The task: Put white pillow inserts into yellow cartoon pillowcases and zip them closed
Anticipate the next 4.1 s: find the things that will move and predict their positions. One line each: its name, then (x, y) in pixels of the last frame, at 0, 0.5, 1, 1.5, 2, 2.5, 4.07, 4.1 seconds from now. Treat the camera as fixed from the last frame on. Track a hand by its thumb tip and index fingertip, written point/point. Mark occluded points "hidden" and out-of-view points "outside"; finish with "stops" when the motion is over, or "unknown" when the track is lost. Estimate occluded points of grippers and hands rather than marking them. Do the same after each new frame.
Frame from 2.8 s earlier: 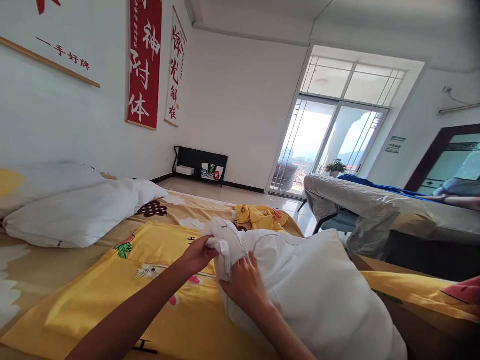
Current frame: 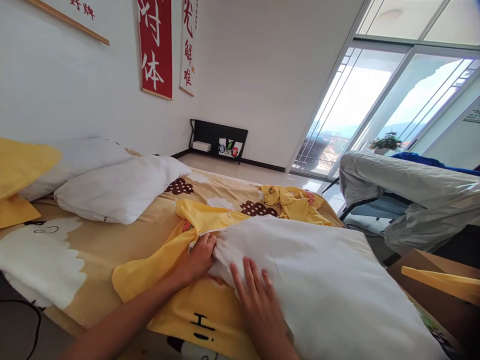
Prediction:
white pillow insert: (319, 285) (309, 261) (303, 262) (313, 263) (307, 260) (316, 257) (312, 257) (311, 257)
yellow cartoon pillowcase: (187, 285) (195, 291) (197, 288) (181, 285) (187, 266) (193, 275) (198, 272) (199, 272)
left hand: (211, 252)/(216, 248) (224, 290)/(215, 286) (226, 283)/(222, 278) (237, 285)/(226, 277) (233, 293)/(225, 286) (227, 241)/(228, 233) (240, 232)/(239, 230) (238, 233)/(236, 232)
right hand: (240, 287)/(230, 262) (226, 238)/(221, 237) (244, 287)/(227, 281) (224, 294)/(212, 273) (239, 245)/(235, 234) (237, 244)/(231, 240) (232, 237)/(231, 230) (236, 240)/(233, 233)

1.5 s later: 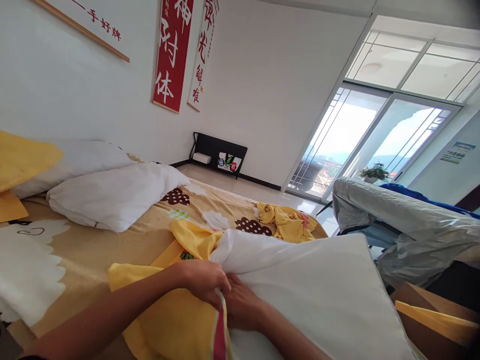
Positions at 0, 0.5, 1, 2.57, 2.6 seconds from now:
yellow cartoon pillowcase: (173, 305) (177, 283) (183, 291) (190, 286) (190, 287)
left hand: (229, 310)/(218, 299) (222, 319)/(215, 310) (221, 259)/(222, 251) (235, 251)/(234, 248) (232, 252)/(231, 250)
right hand: (213, 320)/(202, 295) (233, 265)/(229, 253) (231, 263)/(225, 258) (227, 255)/(226, 247) (230, 259)/(228, 250)

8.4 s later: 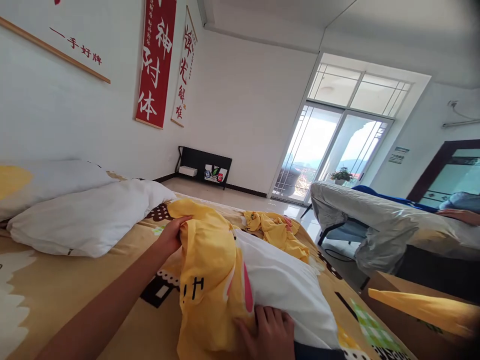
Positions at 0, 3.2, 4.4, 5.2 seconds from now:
white pillow insert: (281, 290) hidden (330, 282) (330, 282)
yellow cartoon pillowcase: (211, 280) hidden (195, 274) (229, 259)

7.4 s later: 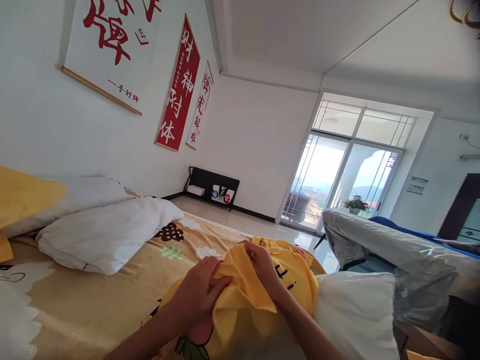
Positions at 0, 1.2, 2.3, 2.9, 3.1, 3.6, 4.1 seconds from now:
yellow cartoon pillowcase: (244, 300) (237, 302) (235, 291) (232, 289) (231, 283) (229, 281) (240, 267)
right hand: (238, 253)/(237, 262) (236, 266)/(242, 274) (249, 245)/(248, 251) (232, 229)/(231, 238) (235, 230)/(241, 240) (222, 231)/(223, 231) (237, 215)/(235, 217)

